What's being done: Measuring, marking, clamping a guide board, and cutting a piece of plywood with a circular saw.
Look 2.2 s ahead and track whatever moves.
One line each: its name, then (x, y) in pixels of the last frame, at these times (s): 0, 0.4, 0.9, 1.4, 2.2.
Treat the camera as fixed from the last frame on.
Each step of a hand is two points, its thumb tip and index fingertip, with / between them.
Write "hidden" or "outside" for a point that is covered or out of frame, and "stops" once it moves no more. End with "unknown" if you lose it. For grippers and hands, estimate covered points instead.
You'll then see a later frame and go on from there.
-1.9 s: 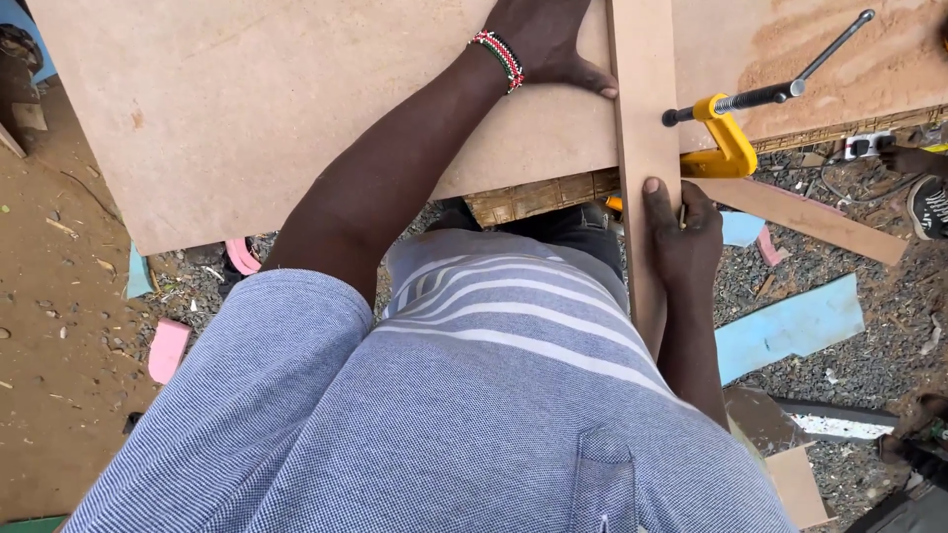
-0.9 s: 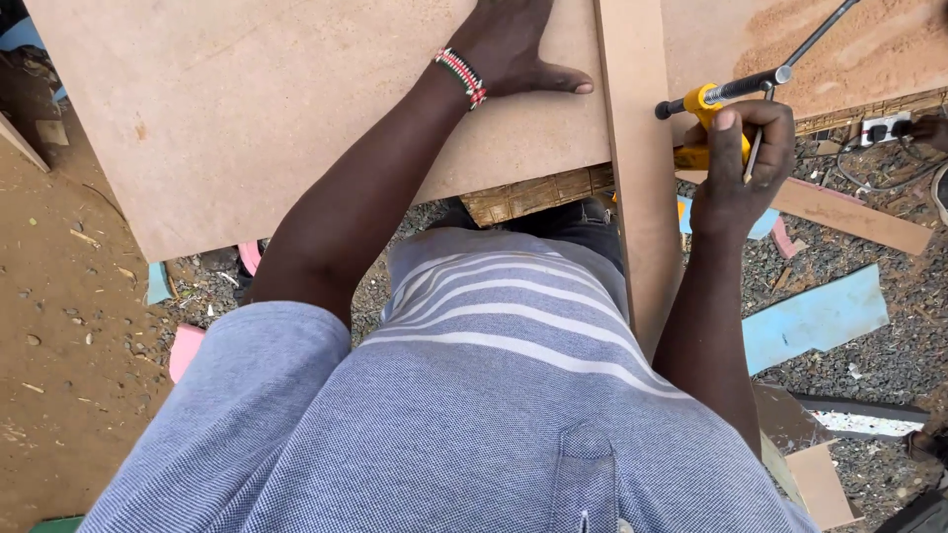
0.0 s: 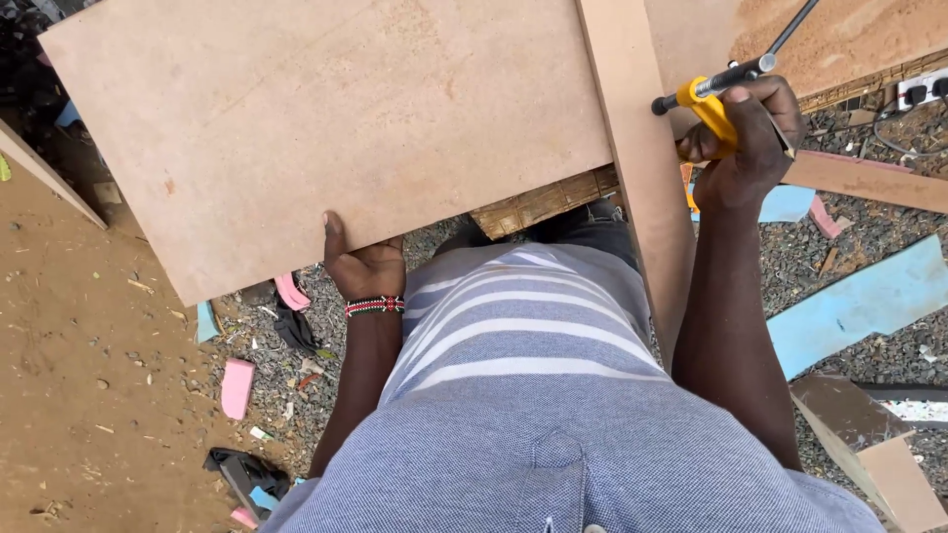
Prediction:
striped pencil: (779, 136) (771, 132) (758, 125) (791, 121) hidden
left hand: (331, 212)/(334, 198) (330, 209)/(332, 201) (331, 211)/(337, 199) (404, 224)/(432, 234) (606, 97)/outside
right hand: (740, 91)/(727, 109) (728, 93)/(720, 114) (722, 96)/(717, 116) (778, 104)/(755, 105) (671, 185)/(681, 218)

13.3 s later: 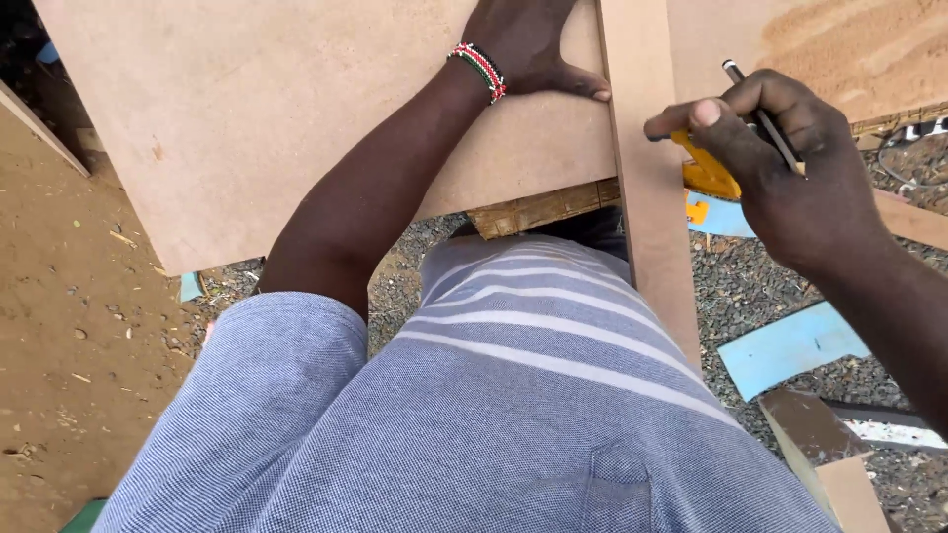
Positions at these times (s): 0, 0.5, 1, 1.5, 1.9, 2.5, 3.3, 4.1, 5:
yellow C-clamp: (707, 166) (691, 163) (694, 186) (690, 132) (697, 144) (704, 140) stops
striped pencil: (764, 120) (782, 85) (722, 141) (719, 157) (732, 118) outside outside (946, 145) hidden
right hand: (692, 106)/(709, 136) (724, 58)/(740, 102) (660, 183)/(688, 148) (680, 228)/(702, 160) (663, 142)/(697, 94) unknown

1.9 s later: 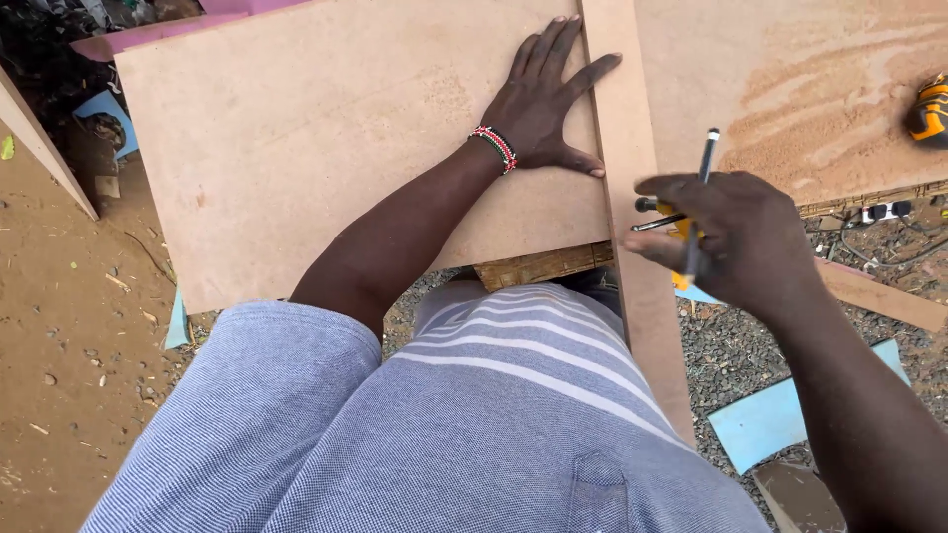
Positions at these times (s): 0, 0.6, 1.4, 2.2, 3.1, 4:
striped pencil: (701, 204) (682, 112) (661, 14) (873, 233) hidden outside
yellow and black tape measure: (929, 113) (781, 55) (648, 4) hidden (877, 46) (877, 46)
left hand: (607, 182)/(616, 55) (605, 180)/(612, 52) (597, 179)/(607, 53) (584, 137)/(589, 48) outside outside

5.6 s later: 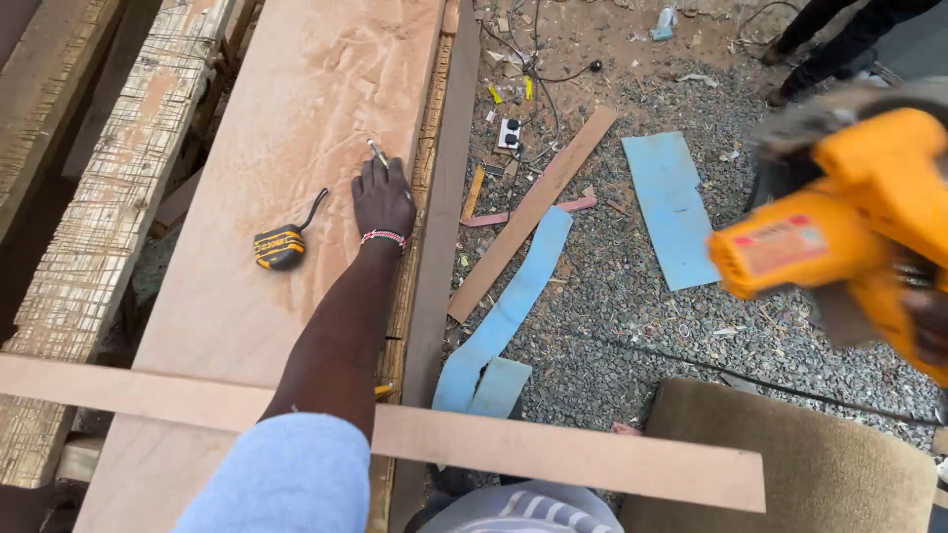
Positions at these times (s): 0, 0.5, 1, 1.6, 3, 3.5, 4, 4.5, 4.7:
striped pencil: (378, 152) (373, 140) (340, 331) outside hidden hidden hidden hidden hidden
orange circular saw: (852, 222) hidden hidden outside outside outside outside outside outside
left hand: (402, 180)/(397, 162) (393, 147)/(392, 146) (169, 242)/(219, 257) outside unknown

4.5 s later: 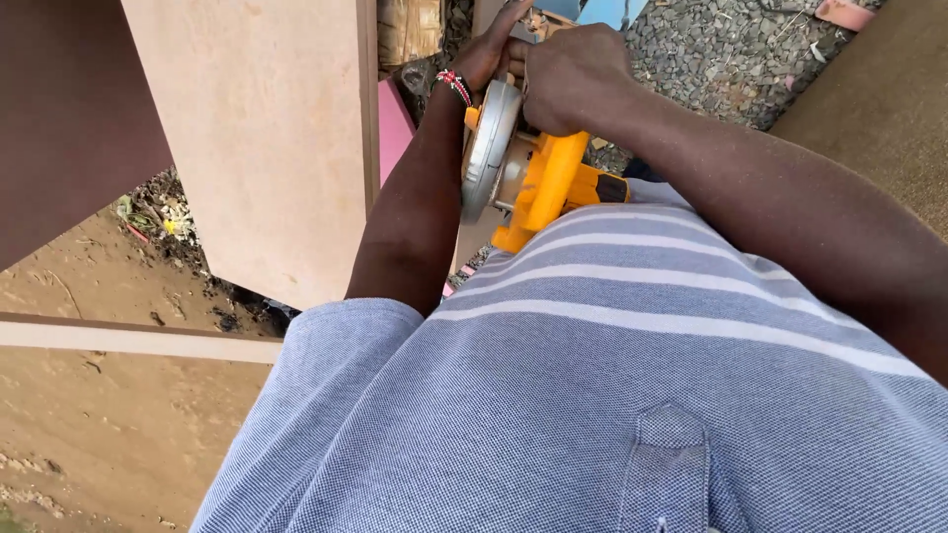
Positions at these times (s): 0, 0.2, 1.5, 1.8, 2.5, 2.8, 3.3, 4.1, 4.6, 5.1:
orange circular saw: (533, 163) (531, 161) (524, 137) (527, 137) (541, 132) (547, 161) (592, 150) outside outside outside
left hand: (523, 9)/(547, 14) (516, 3)/(547, 19) outside/(546, 37) outside/(543, 39) outside outside/(563, 10) outside/(627, 34) outside outside outside
right hand: (538, 98)/(549, 85) (533, 99)/(551, 98) (528, 107)/(548, 113) (532, 106)/(552, 112) (547, 50)/(549, 9) (542, 134)/(548, 114) (654, 202)/(606, 199) (524, 88)/(533, 48) (434, 49)/(433, 4) (432, 67)/(448, 29)

